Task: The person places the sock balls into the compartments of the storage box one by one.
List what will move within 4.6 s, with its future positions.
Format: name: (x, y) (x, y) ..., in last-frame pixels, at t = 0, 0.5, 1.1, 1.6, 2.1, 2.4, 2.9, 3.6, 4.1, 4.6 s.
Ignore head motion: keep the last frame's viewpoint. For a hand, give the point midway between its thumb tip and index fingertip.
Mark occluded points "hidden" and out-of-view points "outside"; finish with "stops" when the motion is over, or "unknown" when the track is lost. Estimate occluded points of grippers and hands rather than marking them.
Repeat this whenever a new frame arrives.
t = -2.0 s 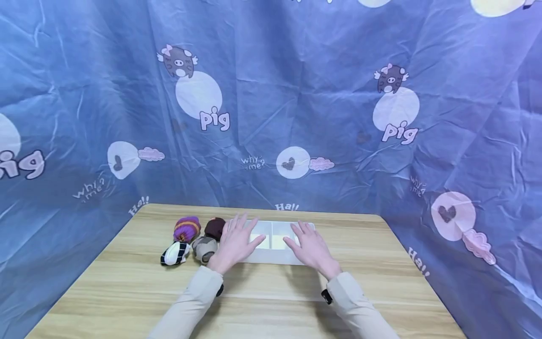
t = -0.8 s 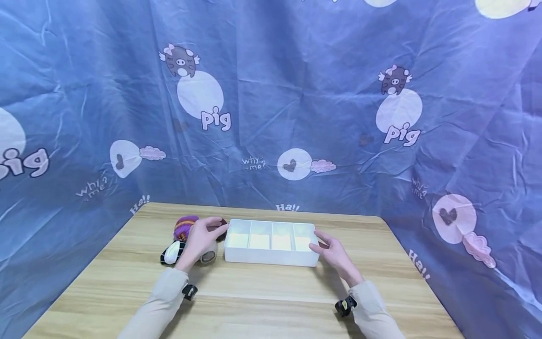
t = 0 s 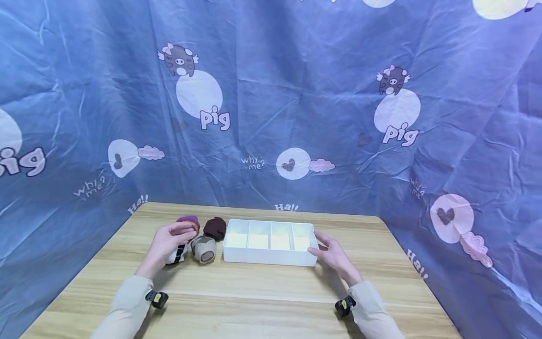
black and white striped sock ball: (176, 253) (176, 253) (174, 253) (175, 254) (176, 254) (175, 251) (175, 243) (197, 228) (219, 224) (234, 228)
left hand: (196, 231) (176, 237) (177, 247) (178, 250) (179, 251) (179, 248) (179, 236) (200, 221) (222, 217) (237, 221)

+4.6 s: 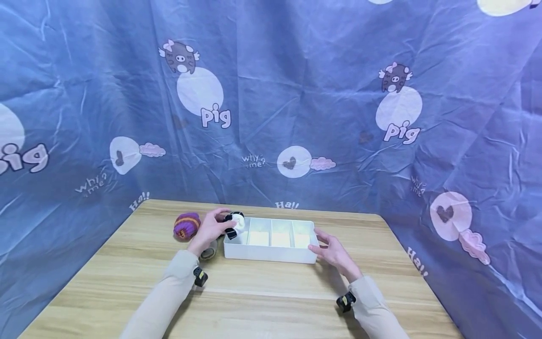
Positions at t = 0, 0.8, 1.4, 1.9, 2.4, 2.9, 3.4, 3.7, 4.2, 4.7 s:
left hand: (238, 218) (240, 221) (243, 224) (245, 226) (242, 225) (234, 224) (217, 226) (209, 229) (208, 236) (211, 240)

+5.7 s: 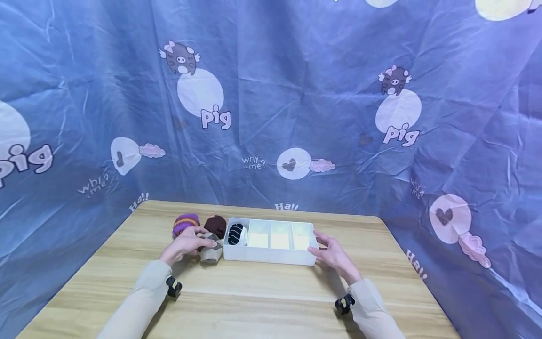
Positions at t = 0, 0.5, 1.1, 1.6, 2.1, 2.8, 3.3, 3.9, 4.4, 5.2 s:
gray-brown argyle sock ball: (210, 249) (209, 231) (211, 228) (222, 224) (229, 222) (242, 222) (251, 224) (254, 228) (257, 232) (256, 235)
left hand: (215, 242) (213, 225) (217, 220) (229, 215) (235, 214) (249, 216) (258, 218) (262, 222) (266, 225) (265, 229)

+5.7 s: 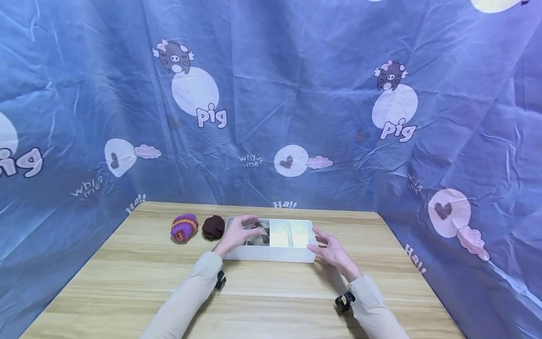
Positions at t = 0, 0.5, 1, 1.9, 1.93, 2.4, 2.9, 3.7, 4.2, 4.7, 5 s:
left hand: (265, 225) (254, 224) (236, 221) (203, 220) (203, 220) (191, 220) (184, 217) (186, 220) (189, 222) stops

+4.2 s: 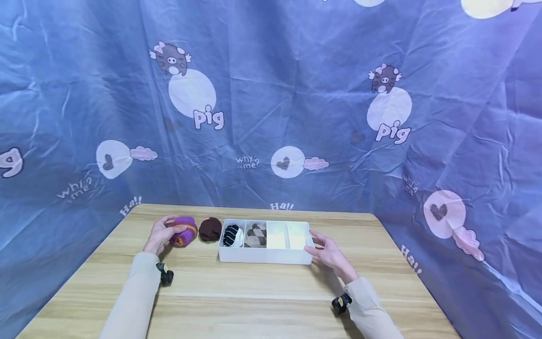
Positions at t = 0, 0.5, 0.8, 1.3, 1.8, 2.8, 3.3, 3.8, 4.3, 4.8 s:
purple sock ball with orange stripes: (183, 232) (184, 232) (184, 233) (181, 226) (190, 225) (212, 217) (226, 218) (240, 219) (254, 220) (264, 222)
left hand: (185, 224) (187, 225) (187, 224) (183, 216) (191, 216) (212, 207) (228, 210) (241, 212) (254, 214) (263, 215)

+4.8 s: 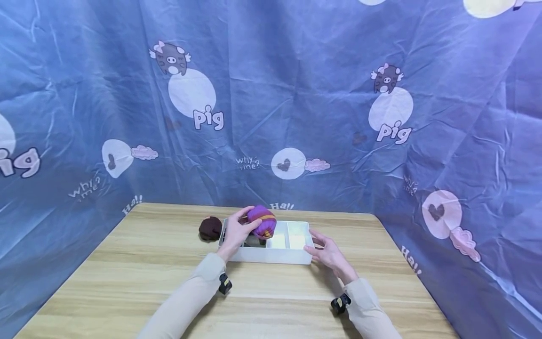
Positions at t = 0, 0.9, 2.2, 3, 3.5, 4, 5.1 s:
purple sock ball with orange stripes: (262, 222) (270, 225) (275, 234) stops
left hand: (262, 215) (272, 218) (281, 226) (285, 232) (283, 230) (277, 227) (217, 222)

